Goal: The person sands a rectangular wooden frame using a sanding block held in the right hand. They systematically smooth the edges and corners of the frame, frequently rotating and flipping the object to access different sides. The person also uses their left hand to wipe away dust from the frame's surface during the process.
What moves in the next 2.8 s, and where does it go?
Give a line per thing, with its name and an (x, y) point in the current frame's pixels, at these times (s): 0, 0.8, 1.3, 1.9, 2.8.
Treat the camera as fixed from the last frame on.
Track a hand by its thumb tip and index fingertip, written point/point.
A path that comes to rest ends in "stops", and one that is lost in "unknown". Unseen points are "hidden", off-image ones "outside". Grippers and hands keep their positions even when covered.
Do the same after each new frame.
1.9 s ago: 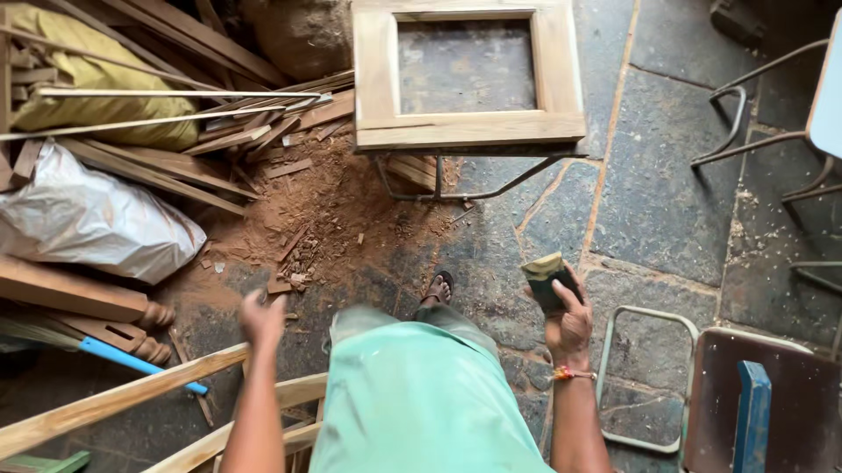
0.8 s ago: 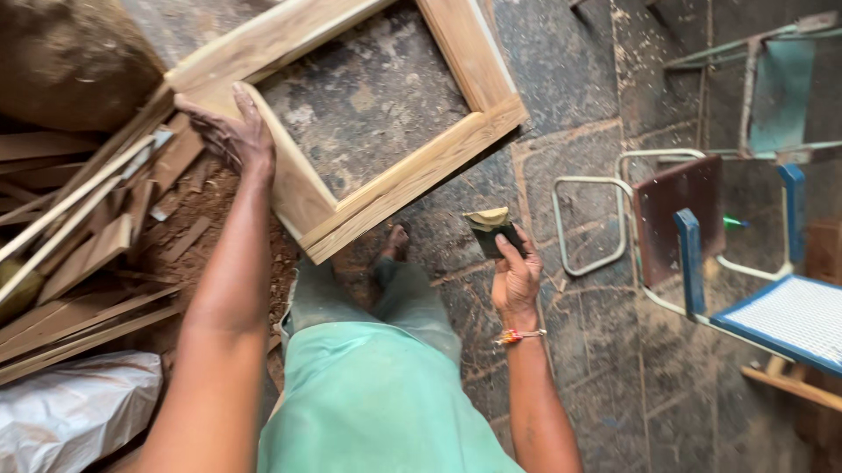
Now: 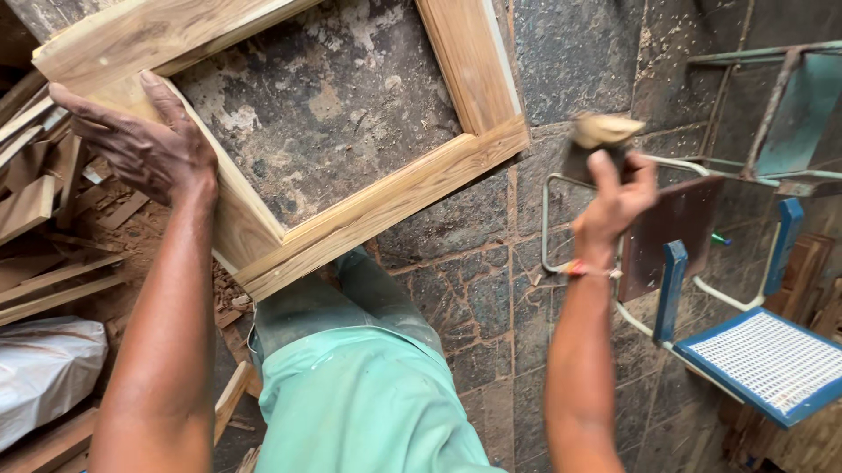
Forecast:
rectangular wooden frame: (309, 102) (307, 103) (301, 109) (305, 109) (339, 145)
flat black sanding block: (605, 145) (483, 196) (512, 161) (433, 208) (463, 254)
left hand: (143, 79)/(29, 87) (145, 82)/(36, 85) (145, 79)/(27, 81) (138, 73)/(7, 77) (349, 257)/(341, 206)
right hand: (598, 157)/(616, 153) (501, 209)/(482, 193) (523, 189)/(528, 156) (434, 235)/(423, 216) (460, 281)/(467, 263)

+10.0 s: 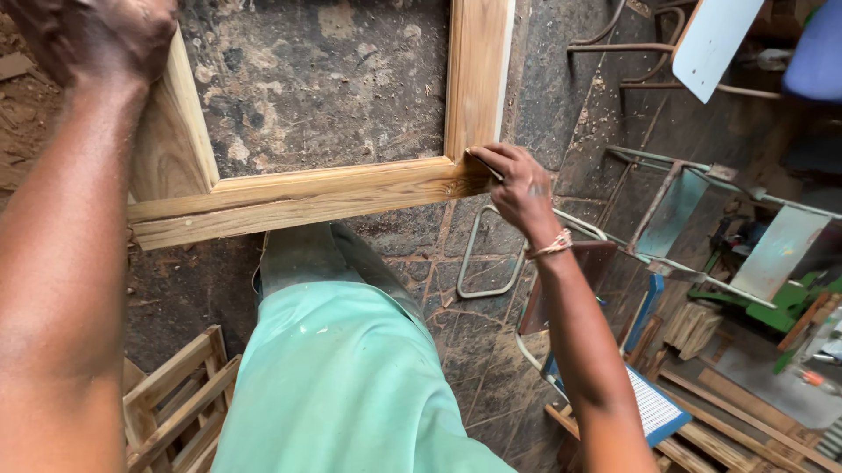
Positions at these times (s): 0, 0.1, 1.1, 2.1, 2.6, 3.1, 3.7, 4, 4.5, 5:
flat black sanding block: (484, 166) (464, 190) (326, 221) (236, 242) (243, 237) (225, 250) (217, 263) (279, 227) (309, 216) (338, 213)
right hand: (496, 175)/(475, 154) (483, 201)/(464, 182) (330, 249)/(324, 218) (253, 250)/(233, 211) (247, 252)/(227, 220) (230, 267)/(210, 236) (238, 270)/(204, 228) (274, 237)/(255, 214) (308, 227)/(296, 208) (347, 233)/(326, 209)

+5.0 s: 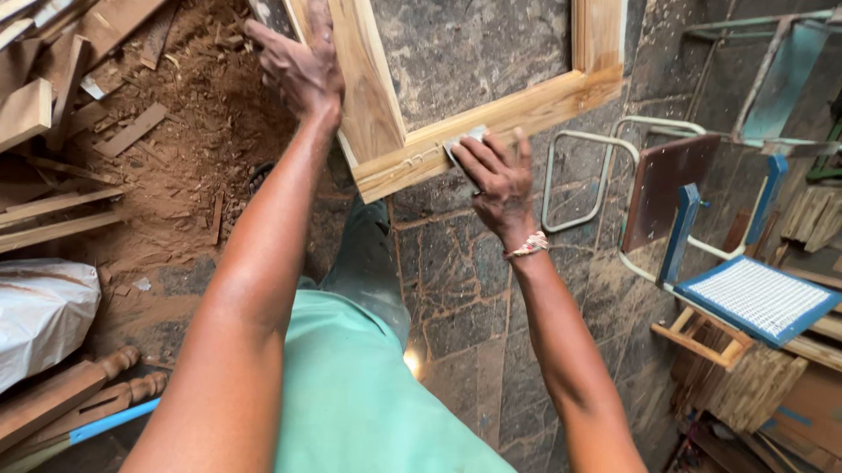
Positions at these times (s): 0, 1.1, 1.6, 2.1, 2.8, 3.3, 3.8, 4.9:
flat black sanding block: (468, 151) (380, 203) (391, 200) (392, 194) (452, 157) (475, 177) (422, 159) (453, 167)
right hand: (479, 167)/(458, 150) (381, 192)/(371, 173) (390, 211)/(374, 191) (386, 213)/(380, 184) (455, 172)/(442, 155) (481, 187)/(461, 163) (427, 169)/(421, 153) (458, 181)/(443, 164)

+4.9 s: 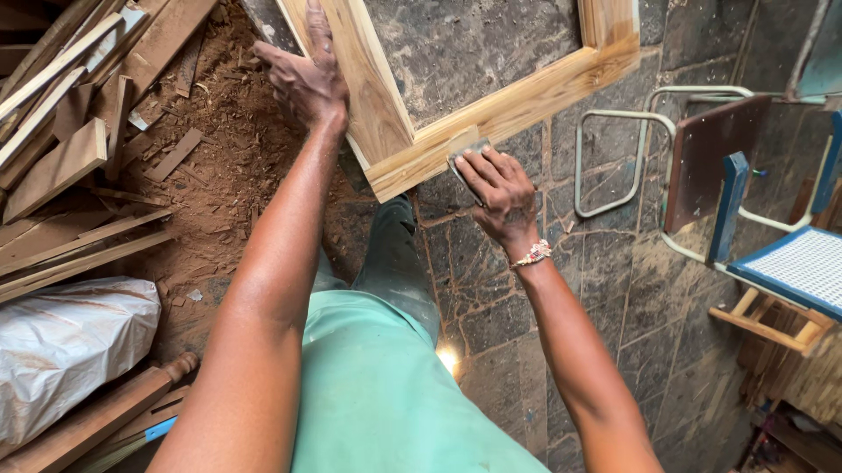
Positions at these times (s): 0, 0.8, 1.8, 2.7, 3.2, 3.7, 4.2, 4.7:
rectangular wooden frame: (467, 33) (469, 40) (471, 39) (472, 42) (474, 43) (460, 10) outside outside
flat black sanding block: (468, 160) (432, 171) (411, 208) (480, 153) (385, 207) (497, 201) (618, 119) (701, 39)
left hand: outside/(228, 23) outside/(227, 18) outside/(235, 22) outside/(229, 19) outside/(243, 22) outside/(244, 23) outside (538, 107)/(522, 49)
right hand: (475, 174)/(458, 158) (440, 189)/(421, 168) (417, 234)/(398, 201) (490, 171)/(479, 148) (393, 229)/(383, 199) (493, 207)/(492, 176) (625, 122)/(618, 96) (710, 36)/(700, 8)

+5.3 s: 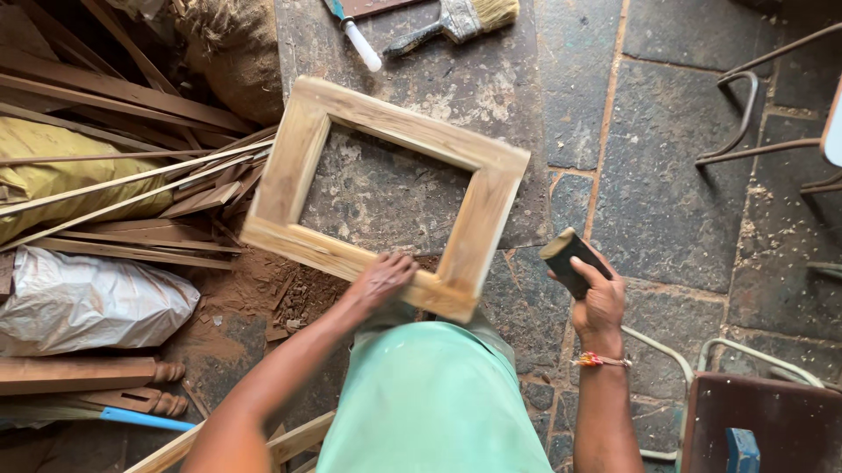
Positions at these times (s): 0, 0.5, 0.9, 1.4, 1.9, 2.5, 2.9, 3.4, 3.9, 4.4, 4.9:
rectangular wooden frame: (387, 194) (357, 179) (357, 173) (374, 230) (397, 214) (362, 179) (359, 175) (404, 191) (414, 157) (413, 162) (410, 172)
flat black sanding block: (574, 263) (518, 249) (537, 245) (490, 222) (506, 233) (521, 270) (523, 270) (537, 268) (554, 252) (566, 145) (561, 113)
left hand: (397, 285)/(412, 261) (333, 276)/(356, 244) (454, 271)/(421, 212) (396, 355)/(402, 290) (370, 318)/(399, 274) (305, 268)/(336, 236) (425, 245)/(411, 208) (414, 283)/(424, 238) (418, 176)/(401, 171) (407, 183)/(388, 187) (396, 195)/(383, 199)
right hand: (575, 260)/(575, 241) (518, 247)/(514, 229) (538, 245)/(536, 227) (489, 221)/(486, 201) (505, 233)/(503, 212) (522, 268)/(525, 248) (525, 270)/(530, 251) (537, 267)/(540, 247) (553, 253)/(556, 233) (580, 153)/(563, 140) (571, 119)/(552, 121)

